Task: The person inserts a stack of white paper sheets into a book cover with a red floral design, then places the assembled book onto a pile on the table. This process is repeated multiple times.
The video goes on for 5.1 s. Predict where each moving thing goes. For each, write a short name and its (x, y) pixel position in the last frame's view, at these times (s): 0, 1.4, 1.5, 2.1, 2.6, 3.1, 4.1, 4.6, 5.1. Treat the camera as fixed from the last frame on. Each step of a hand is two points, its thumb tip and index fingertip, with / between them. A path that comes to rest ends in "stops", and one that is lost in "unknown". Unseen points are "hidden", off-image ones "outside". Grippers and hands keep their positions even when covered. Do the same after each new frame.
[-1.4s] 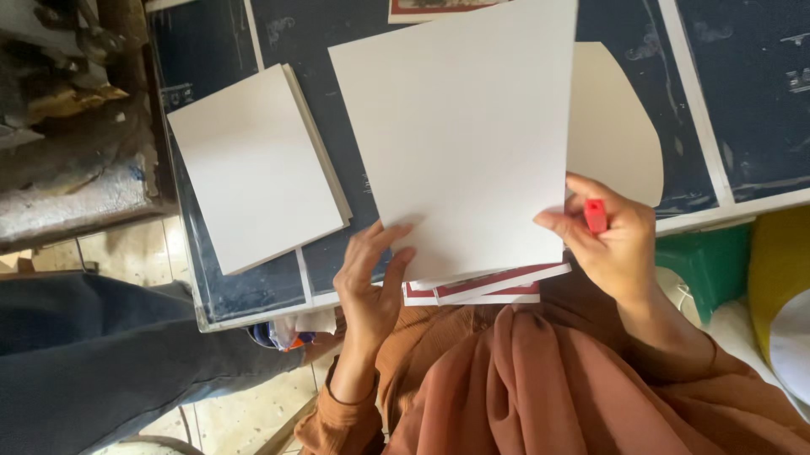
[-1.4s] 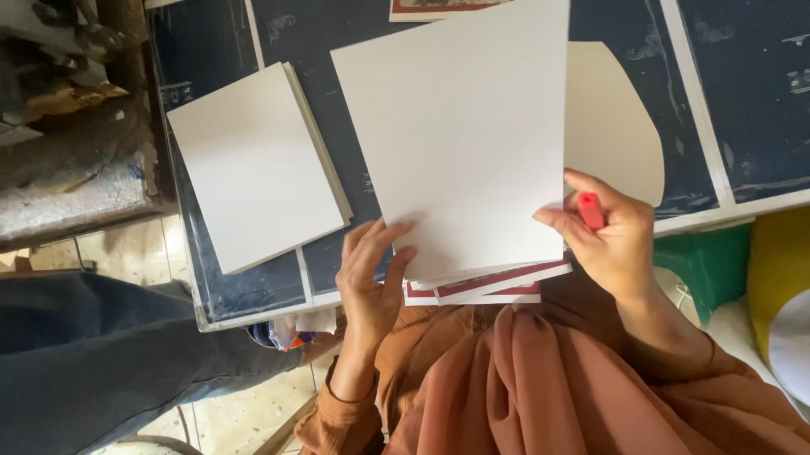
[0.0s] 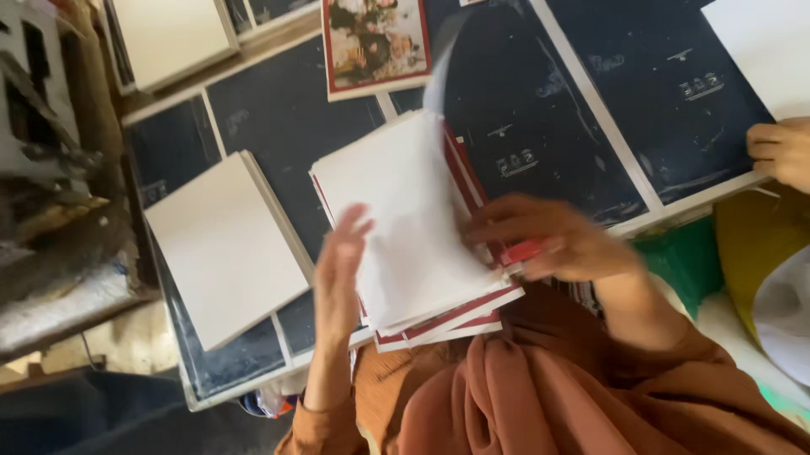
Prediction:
red plastic folding stick: (529, 250) (418, 63) (417, 60) (418, 291) (456, 289) (457, 280) (711, 160) (685, 158) (684, 162)
red floral book cover: (449, 190) (409, 211) (409, 211) hidden hidden hidden hidden hidden hidden
red floral book cover: (376, 43) (380, 7) (377, 13) (400, 204) (432, 229) (410, 229) (483, 179) stops
white paper sheet: (225, 250) (225, 250) (225, 250) (225, 250) (225, 250) (225, 250) (225, 250) (204, 256) (181, 262)
left hand: (367, 253)/(361, 213) (423, 268)/(401, 224) (404, 267)/(385, 229) (330, 318)/(324, 280) (435, 346)/(430, 311) (418, 337)/(433, 320) unknown
right hand: (547, 252)/(484, 241) (403, 62)/(400, 64) (399, 74)/(399, 74) (404, 307)/(383, 280) (437, 323)/(439, 334) (432, 320)/(429, 320) (691, 140)/(665, 141) (664, 141)/(644, 147) (660, 148)/(642, 151)

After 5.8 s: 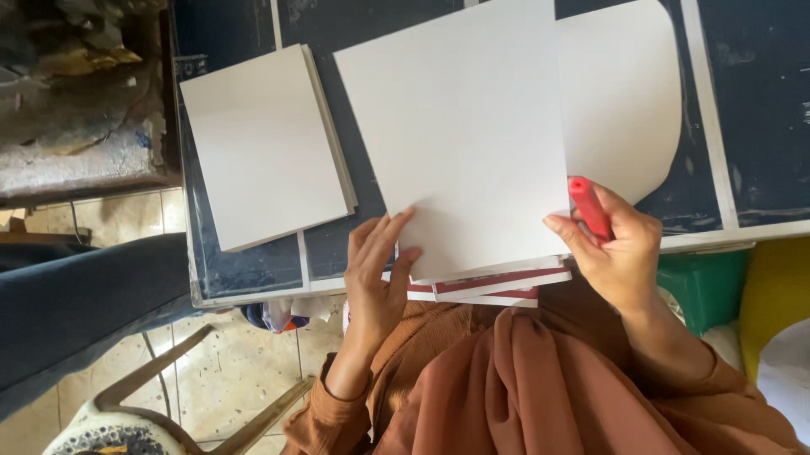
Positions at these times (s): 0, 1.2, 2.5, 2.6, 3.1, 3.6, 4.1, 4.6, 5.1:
red plastic folding stick: (590, 209) (754, 168) (525, 30) outside outside outside (621, 176) (741, 194) outside
red floral book cover: (607, 114) (563, 152) (499, 143) (499, 143) (499, 143) (499, 143) (499, 143) hidden hidden
red floral book cover: hidden hidden hidden hidden outside outside outside (634, 154) (622, 146)
left hand: (413, 248)/(407, 213) (504, 239)/(510, 183) (466, 228)/(440, 176) (466, 229)/(443, 178) (469, 236)/(449, 183) (459, 232)/(455, 191) (463, 256)/(456, 246) (397, 266)/(389, 271) (249, 204)/(198, 201)
right hand: (550, 218)/(571, 190) (753, 174)/(729, 178) (532, 35)/(539, 22) (514, 19)/outside outside (613, 16)/(609, 33) (577, 224)/(568, 227) (691, 214)/(692, 213) (773, 208)/(782, 194)

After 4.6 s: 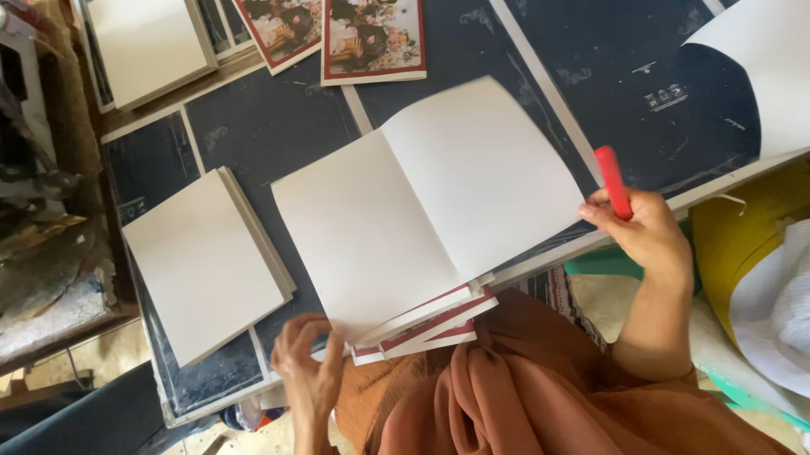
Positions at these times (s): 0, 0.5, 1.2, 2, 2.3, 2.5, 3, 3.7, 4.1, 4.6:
red plastic folding stick: (614, 183) (665, 173) (657, 169) (478, 239) (452, 239) (444, 239) (490, 225) (656, 160) (419, 280) (441, 266)
red floral book cover: (420, 209) (374, 218) (374, 218) (374, 218) (374, 218) (374, 218) (374, 218) (516, 189) (378, 221) (378, 227)
white paper sheet: (202, 265) (204, 263) (188, 256) (368, 199) (366, 204) (368, 210) (380, 220) (380, 220) hidden hidden
left hand: (338, 332)/(338, 336) (205, 310)/(160, 320) (161, 309)/(150, 315) (340, 303)/(320, 276) (349, 299)/(327, 272) (351, 301)/(331, 271) (343, 310)/(346, 278) (433, 282)/(425, 229) (312, 282)/(271, 241) (395, 273)/(364, 233)
right hand: (582, 211)/(585, 209) (635, 190)/(639, 176) (625, 186)/(627, 176) (450, 251)/(459, 234) (438, 249)/(442, 228) (443, 242)/(448, 222) (509, 218)/(500, 189) (657, 184)/(576, 188) (433, 298)/(412, 265) (472, 258)/(449, 256)

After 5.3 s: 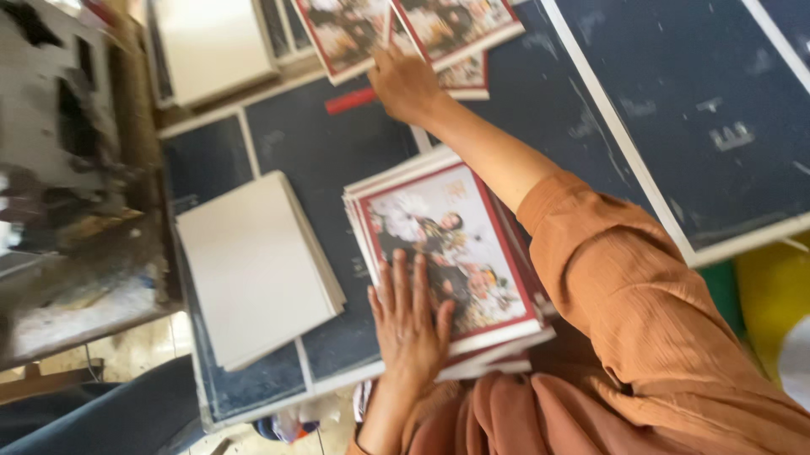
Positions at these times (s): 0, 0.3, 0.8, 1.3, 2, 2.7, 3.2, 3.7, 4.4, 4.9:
red plastic folding stick: (354, 99) (347, 99) (455, 82) (537, 191) (528, 276) (511, 333) (715, 233) (667, 244) (590, 263) (544, 259)
red floral book cover: (344, 28) (348, 13) (406, 26) (514, 190) (654, 313) (618, 319) (513, 258) (561, 232) stops
white paper sheet: (253, 268) (253, 268) (253, 268) (253, 268) (253, 268) (253, 268) (253, 268) (236, 269) (451, 230) (444, 242)
left hand: (449, 301)/(419, 258) (459, 305)/(426, 260) (455, 303)/(423, 260) (444, 311)/(436, 278) (518, 343)/(506, 335) (478, 339)/(473, 338) (393, 351)/(391, 354) (238, 313)/(174, 322) (411, 337)/(394, 304) (427, 334)/(418, 302)
right hand: (389, 81)/(383, 80) (365, 70)/(365, 64) (482, 62)/(478, 62) (519, 223)/(536, 234) (505, 328)/(500, 321) (512, 336)/(499, 333) (669, 248)/(672, 249) unknown

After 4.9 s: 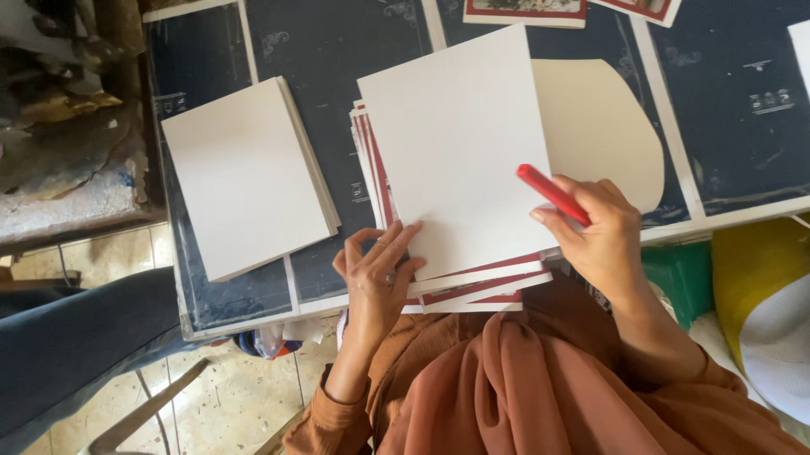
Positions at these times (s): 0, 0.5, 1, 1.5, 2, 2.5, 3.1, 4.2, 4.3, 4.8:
red plastic folding stick: (554, 195) (671, 139) (761, 161) (481, 278) (468, 14) (466, 38) (501, 53) (476, 272) (480, 274) (468, 268)
red floral book cover: (592, 136) (592, 136) (566, 160) (453, 184) (453, 184) (453, 184) (453, 184) hidden hidden hidden
red floral book cover: hidden hidden outside outside outside outside outside (483, 177) (480, 178) (469, 181)
white paper sheet: (458, 154) (472, 171) (472, 171) hidden hidden hidden hidden hidden hidden hidden
left hand: (422, 260)/(417, 227) (475, 239)/(479, 188) (476, 254)/(482, 204) (447, 240)/(419, 188) (440, 236)/(417, 187) (440, 238)/(419, 189) (439, 239)/(419, 191) (434, 264)/(418, 248) (437, 269)/(421, 251) (413, 277)/(411, 278)
right hand: (535, 208)/(552, 184) (632, 154)/(665, 148) (758, 185)/(644, 164) (500, 274)/(481, 259) (464, 41)/(486, 12) (503, 44)/(506, 50) (541, 53)/(540, 56) (462, 278)/(451, 258) (461, 309)/(449, 260) (463, 276)/(446, 271)

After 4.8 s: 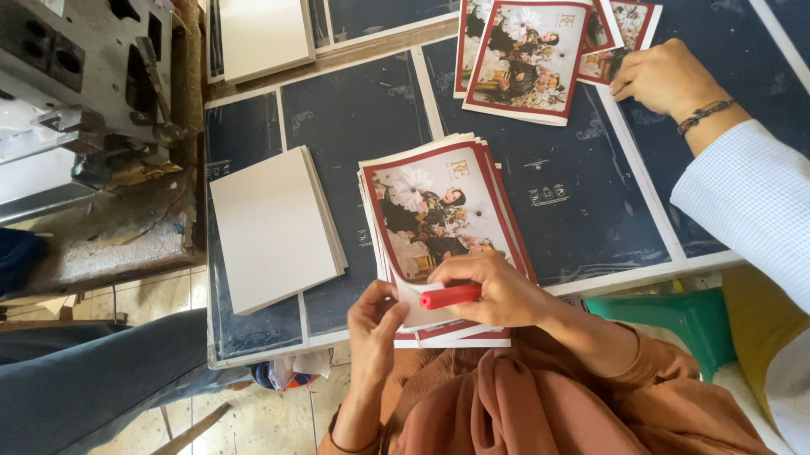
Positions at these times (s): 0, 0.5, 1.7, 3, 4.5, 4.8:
red plastic folding stick: (451, 297) (707, 218) (665, 192) (496, 246) (497, 318) (482, 285)
red floral book cover: (443, 221) (483, 211) (474, 219) (474, 219) (429, 211) (440, 219)
white paper sheet: (273, 229) (273, 229) hidden (433, 217) hidden hidden
left hand: (404, 306)/(402, 306) (383, 301)/(375, 293) unknown
right hand: (447, 304)/(431, 300) (657, 240)/(656, 230) (636, 203)/(638, 194) (511, 248)/(517, 229) (504, 318)/(489, 274) (497, 278)/(496, 245)

